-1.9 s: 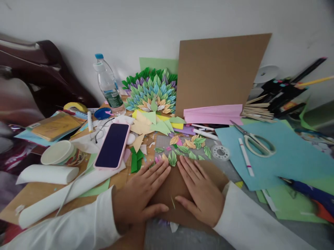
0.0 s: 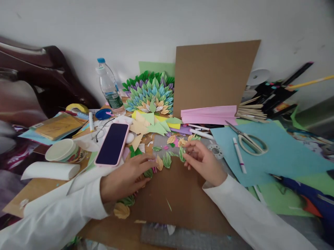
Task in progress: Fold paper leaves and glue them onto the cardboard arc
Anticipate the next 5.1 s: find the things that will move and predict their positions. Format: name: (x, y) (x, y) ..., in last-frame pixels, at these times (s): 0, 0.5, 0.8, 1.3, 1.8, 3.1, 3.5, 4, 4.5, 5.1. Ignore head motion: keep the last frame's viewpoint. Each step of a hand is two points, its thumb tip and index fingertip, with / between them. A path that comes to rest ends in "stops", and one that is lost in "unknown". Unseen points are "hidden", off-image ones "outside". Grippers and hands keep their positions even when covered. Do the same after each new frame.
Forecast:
light green paper triangle: hidden (154, 126) (154, 124) (148, 107) (164, 128) (164, 128) (168, 133) stops
peach paper triangle: hidden hidden hidden hidden hidden hidden (143, 126) (144, 124) (155, 141) (181, 190)
left hand: (146, 175)/(161, 166) (149, 158)/(156, 151) (153, 128)/(153, 119) (142, 104)/(143, 107) (156, 136)/(158, 132) (159, 135)/(164, 130) (149, 130)/(149, 122) (146, 129)/(146, 125) (153, 151)/(151, 137) (181, 188)/(174, 190)
right hand: (183, 153)/(184, 150) (189, 160)/(183, 150) (186, 169)/(179, 161) (188, 168)/(182, 162) (185, 172)/(180, 171) (184, 175)/(179, 165) (185, 175)/(179, 164) (184, 175)/(178, 165) (190, 182)/(186, 165) (185, 202)/(182, 193)

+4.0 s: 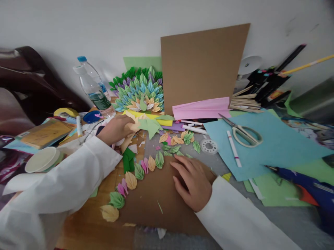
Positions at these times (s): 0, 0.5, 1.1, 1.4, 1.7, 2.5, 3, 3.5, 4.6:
peach paper triangle: (134, 125) (140, 144) (170, 195) (168, 200) (168, 200) (166, 198) (167, 195) (168, 196) (167, 204)
left hand: (135, 129)/(136, 125) (137, 155)/(135, 139) (170, 192)/(164, 194) (168, 200)/(162, 200) (170, 206)/(162, 216) (171, 216)/(166, 218) (170, 204)/(164, 228) (168, 204)/(164, 227) (168, 213)/(153, 225)
right hand: (177, 176)/(171, 165) (181, 183)/(175, 166) (173, 208)/(170, 199) (172, 213)/(170, 203) (170, 209)/(174, 209) (172, 196)/(174, 198) (172, 197)/(176, 204) (172, 196)/(183, 198) (170, 202)/(180, 222)

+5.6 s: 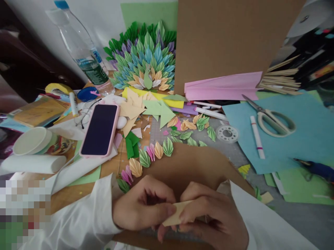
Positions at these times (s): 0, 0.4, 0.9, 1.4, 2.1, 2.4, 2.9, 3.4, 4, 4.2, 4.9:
peach paper triangle: (177, 212) (179, 216) (182, 216) (178, 215) (190, 201) (190, 203) (188, 199) (183, 201) (189, 200) stops
left hand: (180, 208)/(169, 229) (178, 209)/(170, 230) (176, 223)/(154, 226) (187, 241)/(171, 236) (185, 218)/(180, 235) (183, 222)/(174, 238) (185, 211)/(179, 225) (185, 206)/(173, 223) (183, 212)/(175, 213) (187, 214)/(171, 210) (186, 211)/(179, 221)
right hand: (183, 230)/(180, 226) (187, 232)/(182, 227) (183, 216)/(197, 221) (182, 214)/(196, 227) (184, 207)/(188, 196) (184, 211)/(196, 215) (187, 201)/(195, 214) (187, 197)/(186, 210) (189, 202)/(188, 205) (188, 194)/(190, 206) (187, 195)/(188, 207)

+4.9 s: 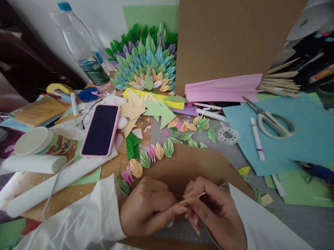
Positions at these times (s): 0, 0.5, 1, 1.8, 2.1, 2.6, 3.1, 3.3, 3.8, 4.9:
peach paper triangle: (187, 201) (184, 195) (184, 198) (185, 191) (186, 192) (186, 190) (186, 191) (185, 195) (185, 202) (177, 191)
left hand: (186, 212)/(180, 222) (176, 196)/(172, 213) (186, 206)/(161, 221) (180, 195)/(177, 200) (181, 197)/(177, 199) (187, 204)/(172, 204) (184, 201)/(179, 200) (177, 198)/(175, 204) (182, 206)/(177, 214) (178, 195)/(180, 207)
right hand: (188, 196)/(188, 208) (191, 190)/(195, 211) (190, 192)/(192, 206) (184, 191)/(179, 198) (182, 190)/(181, 197) (186, 187)/(182, 191) (186, 189)/(182, 197) (184, 193)/(179, 199) (185, 202)/(184, 211) (185, 197)/(187, 211)

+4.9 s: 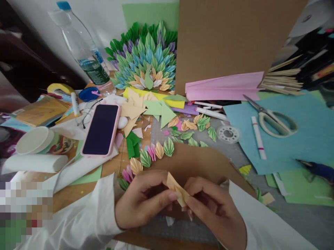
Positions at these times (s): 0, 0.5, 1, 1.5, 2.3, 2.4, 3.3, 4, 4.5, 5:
peach paper triangle: (177, 190) (180, 198) (175, 200) (175, 204) (178, 194) (181, 197) (184, 203) (180, 201) (187, 195) (191, 214)
left hand: (178, 194)/(180, 205) (184, 205)/(183, 219) (184, 212)/(175, 217) (191, 232)/(176, 218) (174, 192)/(181, 212) (176, 196)/(181, 212) (179, 210)/(189, 213) (184, 202)/(183, 207) (180, 199)/(183, 205) (190, 218)/(197, 242)
right hand: (185, 195)/(188, 210) (182, 202)/(187, 213) (181, 206)/(188, 204) (182, 217)/(188, 211) (186, 194)/(191, 202) (186, 195)/(191, 204) (187, 206)/(192, 214) (189, 209)/(195, 226) (183, 193)/(187, 201) (182, 218)/(194, 223)

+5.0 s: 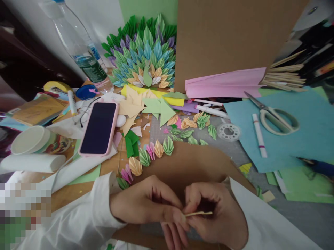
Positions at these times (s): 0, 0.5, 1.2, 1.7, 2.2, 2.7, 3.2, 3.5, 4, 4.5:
peach paper triangle: (190, 214) (186, 214) (182, 203) (185, 191) (187, 195) (191, 189) (193, 190) (194, 194) (195, 200) (191, 202)
left hand: (190, 219)/(197, 243) (190, 225)/(192, 242) (186, 209)/(184, 226) (185, 199)/(183, 217) (186, 202)/(185, 218) (178, 197)/(186, 212) (185, 195)/(185, 217) (184, 192)/(182, 217) (186, 206)/(185, 229) (190, 210)/(173, 232)
right hand: (182, 218)/(194, 223) (183, 216)/(189, 220) (180, 200)/(189, 202) (183, 199)/(183, 196) (184, 194)/(188, 207) (189, 186)/(197, 203) (192, 184)/(199, 199) (193, 188)/(199, 202) (191, 193)/(198, 207) (187, 197)/(201, 218)

